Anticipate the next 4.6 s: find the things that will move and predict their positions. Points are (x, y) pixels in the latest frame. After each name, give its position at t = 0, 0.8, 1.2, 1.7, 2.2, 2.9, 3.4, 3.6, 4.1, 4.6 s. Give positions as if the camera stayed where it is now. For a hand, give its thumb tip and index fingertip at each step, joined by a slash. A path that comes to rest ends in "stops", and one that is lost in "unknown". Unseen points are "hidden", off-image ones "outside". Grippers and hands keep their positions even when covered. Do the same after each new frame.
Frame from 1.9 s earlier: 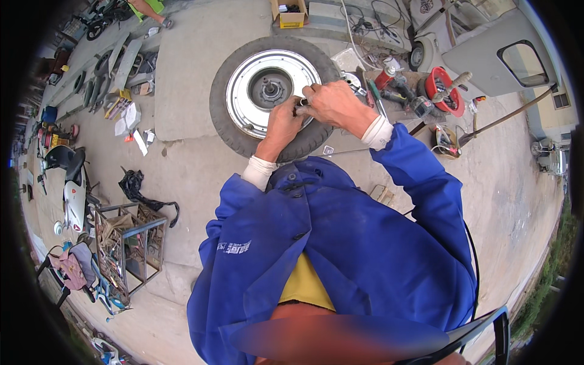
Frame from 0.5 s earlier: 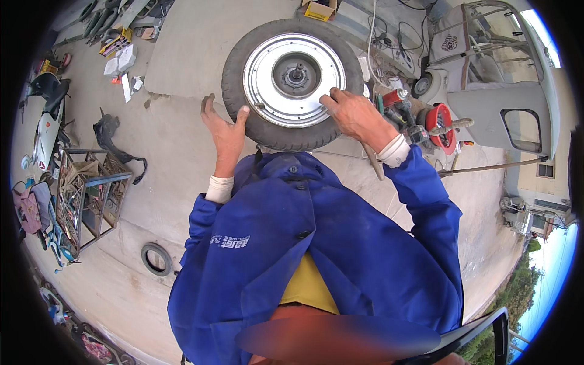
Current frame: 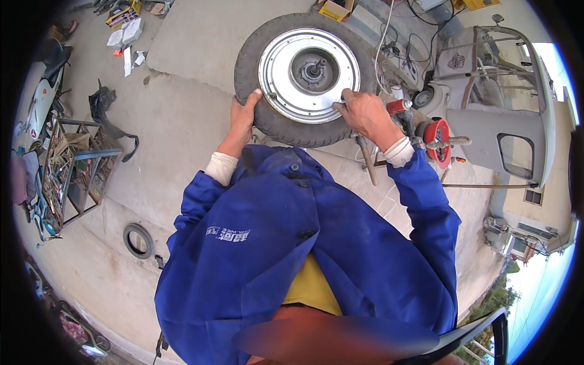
chrome socket with screwdriver bit: (344, 99) (345, 94) (344, 95) (385, 79) (376, 138) (389, 157) (394, 137) (406, 125) (493, 112) (464, 101)
left hand: (258, 88)/(253, 86) (262, 84)/(259, 85) (260, 85)/(258, 87) (246, 85)/(248, 89) (232, 137)/(238, 136) (344, 123)/(340, 119) (337, 118)/(333, 113) (340, 125)/(337, 118) (357, 154)/(360, 148) (277, 103)/(277, 99)
right hand: (339, 109)/(350, 100) (344, 103)/(349, 97) (342, 105)/(349, 97) (375, 76)/(378, 77) (379, 130)/(376, 125) (391, 150)/(387, 147) (396, 134)/(392, 130) (410, 123)/(407, 118) (499, 113)/(498, 109) (512, 58)/(515, 53)

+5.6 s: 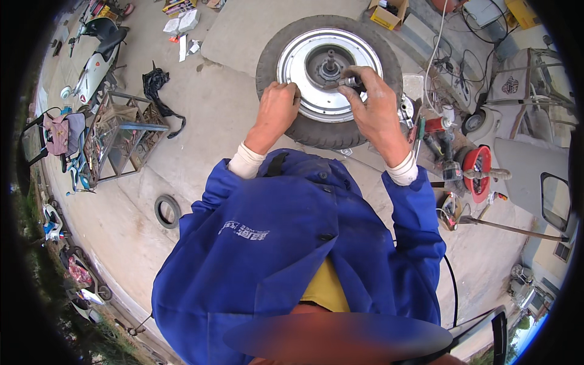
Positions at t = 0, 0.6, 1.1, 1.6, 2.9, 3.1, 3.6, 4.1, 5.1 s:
chrome socket with screwdriver bit: (351, 81) (324, 88) (322, 91) (319, 91) (302, 93) (304, 91) (298, 97) (295, 93) (296, 89)
right hand: (343, 88)/(348, 72) (323, 93)/(323, 77) (323, 96)/(323, 80) (320, 96)/(318, 80) (312, 97)/(303, 86) (315, 96)/(304, 84) (303, 101)/(302, 88) (297, 97)/(299, 87) (297, 96)/(298, 89)

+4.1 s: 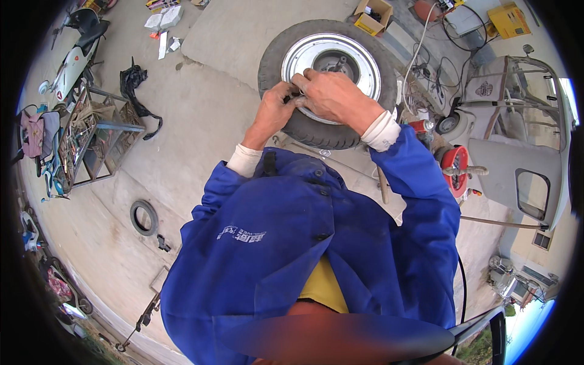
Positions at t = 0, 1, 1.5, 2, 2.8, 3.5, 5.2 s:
chrome socket with screwdriver bit: (297, 92) (297, 89) (297, 87) hidden hidden hidden (415, 147)
left hand: (301, 100)/(297, 90) (296, 98)/(297, 87) (297, 99)/(294, 89) (298, 100)/(296, 92) (297, 103)/(295, 94) (294, 102)/(296, 93) (316, 157)/(315, 157)
right hand: (303, 96)/(305, 87) (301, 95)/(303, 88) (304, 98)/(307, 85) (302, 99)/(301, 87) (300, 104)/(304, 89) (296, 99)/(301, 88) (419, 148)/(414, 145)

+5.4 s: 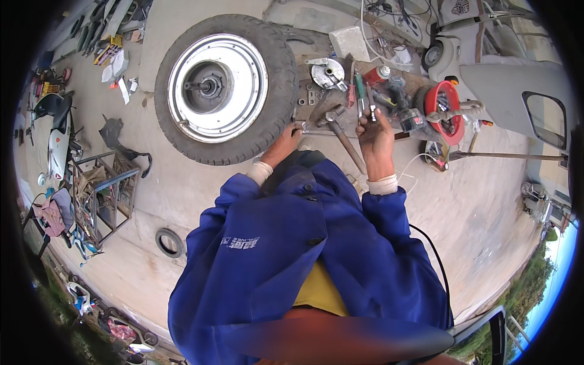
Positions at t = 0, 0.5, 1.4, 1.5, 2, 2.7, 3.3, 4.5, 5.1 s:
chrome socket with screwdriver bit: (372, 108) (397, 138) (379, 114) (377, 113) (339, 86) (246, 127) (234, 125) (235, 124) (224, 137)
left hand: (299, 132)/(299, 130) (316, 101)/(315, 99) (315, 106)/(314, 104) (316, 108)/(315, 106) (297, 151)/(304, 153) (219, 141)/(222, 135) (214, 136)/(214, 130) (221, 138)/(223, 129) (225, 137)/(218, 124)
right hand: (377, 110)/(372, 110) (403, 139)/(398, 138) (386, 118)/(381, 114) (384, 117)/(379, 113) (348, 90)/(344, 86) (246, 128)/(249, 119) (236, 130)/(237, 118) (236, 131)/(235, 119) (225, 147)/(227, 136)

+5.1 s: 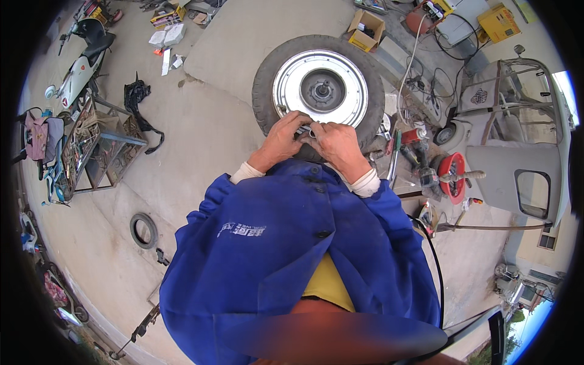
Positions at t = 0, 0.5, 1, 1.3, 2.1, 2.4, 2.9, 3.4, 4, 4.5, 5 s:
left hand: (306, 134)/(309, 120) (308, 138)/(311, 128) (308, 135)/(313, 124) (307, 135)/(313, 125) (301, 131)/(304, 118) (54, 256)/(67, 236) (309, 139)/(310, 126) (303, 136)/(308, 125) stops
right hand: (307, 141)/(316, 132) (312, 142)/(312, 126) (310, 139)/(318, 120) stops

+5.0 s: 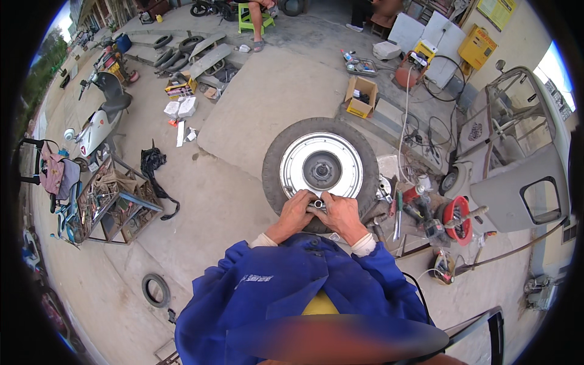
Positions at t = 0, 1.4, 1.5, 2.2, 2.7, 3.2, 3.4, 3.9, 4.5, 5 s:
chrome socket with screwdriver bit: (318, 203) (315, 206) (317, 206) (321, 206) (372, 176) (371, 167) (370, 169) (371, 162) (356, 170) (349, 179)
left hand: (311, 210)/(315, 199) (309, 210)/(314, 200) (310, 211)/(315, 200) (291, 153)/(289, 142) (316, 139)/(308, 119) (312, 130)/(308, 112) (309, 111)/(302, 93) (302, 126)/(298, 117) (295, 120)/(292, 111) (316, 172)/(296, 157)
right hand: (317, 208)/(321, 198) (311, 211)/(319, 201) (313, 211)/(322, 203) (313, 207)/(321, 202) (366, 175)/(374, 170) (366, 165)/(371, 161) (365, 167)/(371, 163) (367, 160)/(371, 157) (356, 177)/(362, 168) (348, 188)/(355, 176)

